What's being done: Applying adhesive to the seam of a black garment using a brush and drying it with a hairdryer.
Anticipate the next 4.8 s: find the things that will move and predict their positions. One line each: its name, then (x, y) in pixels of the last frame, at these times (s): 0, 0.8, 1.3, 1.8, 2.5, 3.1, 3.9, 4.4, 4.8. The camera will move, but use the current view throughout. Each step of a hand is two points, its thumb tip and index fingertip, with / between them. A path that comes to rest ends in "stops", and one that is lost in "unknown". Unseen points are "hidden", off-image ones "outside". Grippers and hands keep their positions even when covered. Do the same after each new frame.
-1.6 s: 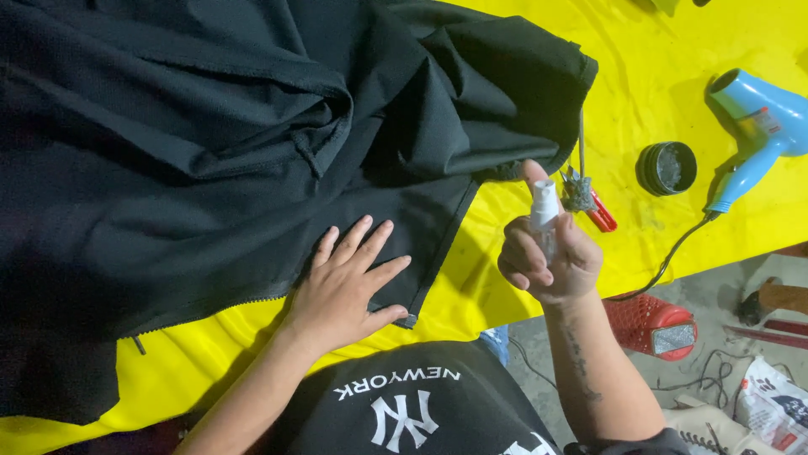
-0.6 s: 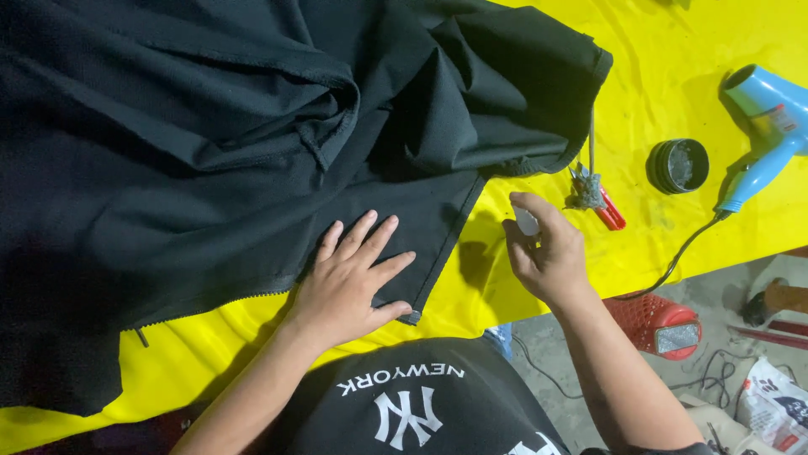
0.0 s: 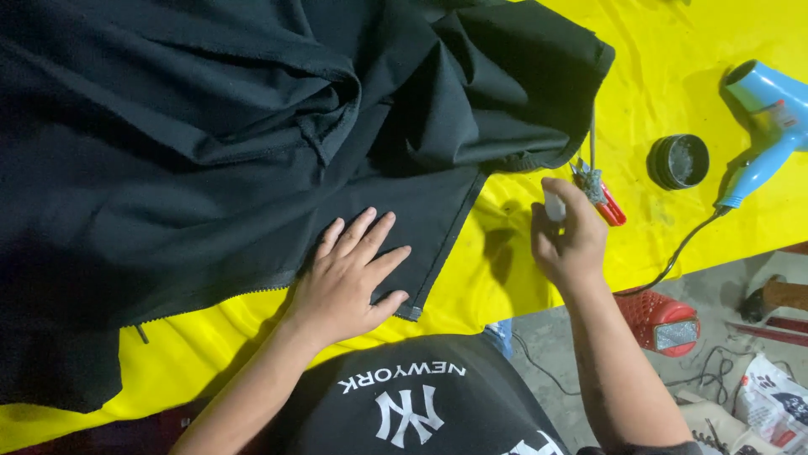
small clear spray bottle: (555, 209) (690, 141) (673, 121) (667, 117) stops
long thin brush with gray rag tip: (592, 149) (592, 149) (592, 149) (592, 149) (587, 234) (517, 265) (481, 293) (566, 323) (575, 299)
left hand: (404, 295)/(411, 252) (406, 301)/(410, 263) (406, 302)/(411, 264) (406, 299)/(409, 262) (412, 311)/(413, 244) (412, 312)/(414, 244) (407, 313)/(413, 244) (412, 311)/(415, 242) (415, 310)/(416, 245)
right hand: (540, 206)/(546, 179) (700, 121)/(689, 113) (653, 121)/(681, 104) (655, 149)/(665, 151) (529, 239)/(538, 230) (450, 265)/(452, 255) (421, 290)/(423, 279) (484, 300)/(491, 276) (479, 295)/(486, 274)

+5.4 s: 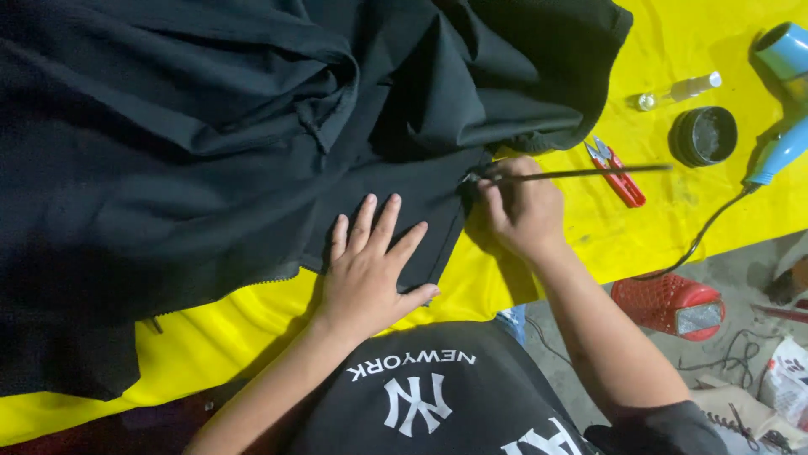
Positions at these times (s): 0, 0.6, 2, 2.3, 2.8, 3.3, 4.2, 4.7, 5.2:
long thin brush with gray rag tip: (562, 174) (553, 178) (505, 230) (577, 163) (594, 111) (597, 101) (563, 180) (595, 150) (587, 155)
left hand: (436, 289)/(424, 225) (402, 305)/(403, 238) (413, 281)/(399, 208) (392, 296)/(391, 226) (439, 265)/(446, 212) (435, 260)/(440, 193) (404, 282)/(410, 235) stops
right hand: (482, 193)/(491, 180) (480, 198)/(490, 193) (435, 239)/(442, 229) (519, 167)/(521, 164) (494, 142)/(497, 134) (504, 132)/(507, 129) (479, 197)/(492, 194) (513, 170)/(523, 172) (495, 185)/(512, 180)

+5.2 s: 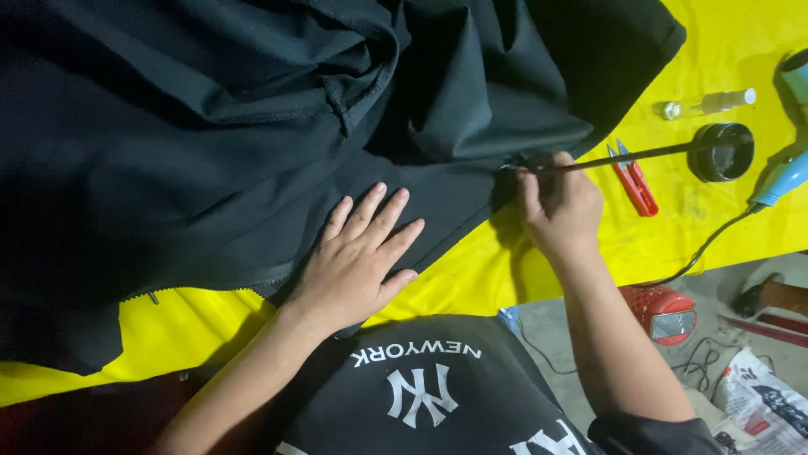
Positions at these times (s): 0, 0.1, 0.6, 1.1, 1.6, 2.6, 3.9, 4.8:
long thin brush with gray rag tip: (619, 159) (594, 190) (586, 184) (592, 201) (593, 204) (543, 233) (611, 169) (599, 197)
left hand: (412, 274)/(424, 226) (411, 275)/(423, 229) (403, 257)/(403, 243) (412, 229)/(412, 226) (445, 259)/(451, 222) (432, 263)/(440, 225) (425, 254)/(440, 225) (417, 281)/(426, 233)
right hand: (516, 181)/(533, 177) (488, 201)/(499, 201) (494, 192)/(506, 183) (497, 194)/(506, 183) (499, 193)/(506, 181) (461, 234)/(467, 233) (539, 170)/(551, 168) (511, 194)/(520, 193)

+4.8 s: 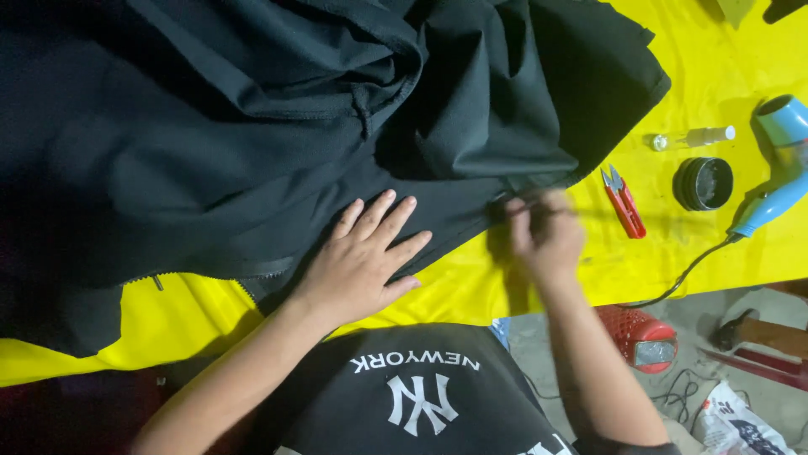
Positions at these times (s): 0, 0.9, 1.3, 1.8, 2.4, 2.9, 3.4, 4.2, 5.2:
long thin brush with gray rag tip: (593, 212) (656, 217) (602, 203) (578, 205) (613, 180) (599, 189) (598, 191) (597, 178) (597, 178)
blue hair dryer: (785, 154) (785, 154) (785, 154) (785, 154) (785, 154) (785, 154) (785, 154) (785, 154) (556, 231)
left hand: (419, 281)/(431, 236) (471, 227)/(488, 198) (454, 225)/(467, 193) (453, 226)/(468, 192) (455, 227)/(468, 191) (454, 229)/(468, 192) (455, 227)/(470, 191) (484, 190)/(509, 161) (379, 287)/(381, 272)
right hand: (512, 205)/(520, 205) (558, 197)/(557, 193) (521, 191)/(527, 191) (494, 196)/(502, 192) (527, 180)/(542, 175) (522, 186)/(531, 183) (517, 190)/(528, 186) (651, 193)/(696, 175) (617, 281)/(627, 244)

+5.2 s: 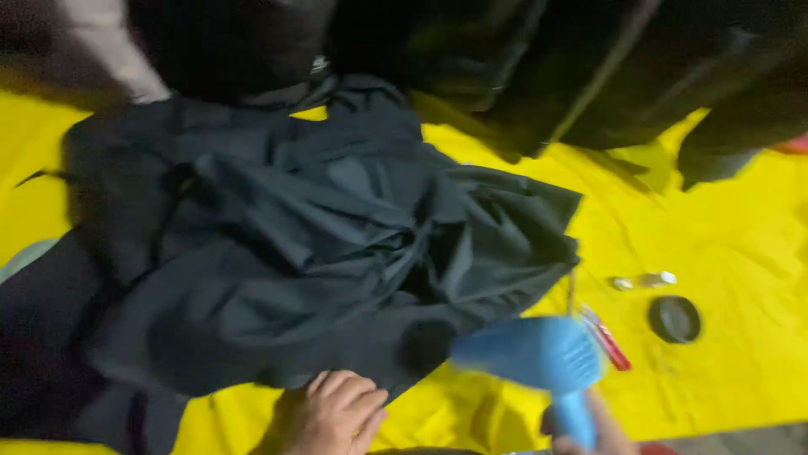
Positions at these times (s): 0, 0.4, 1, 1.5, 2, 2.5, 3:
blue hair dryer: (540, 359) (479, 382) (454, 383) (483, 382) (446, 409) (451, 397) (521, 347)
left hand: (383, 406)/(385, 392) (372, 422)/(376, 390) (361, 415)/(356, 374) (349, 425)/(351, 383) (353, 424)/(348, 383) (351, 424)/(346, 383) (346, 424)/(339, 381)
right hand: (601, 407)/(607, 371) (503, 439)/(509, 402) outside/(475, 399) outside/(506, 418) outside/(480, 433) outside/(483, 430) (522, 428)/(549, 404)

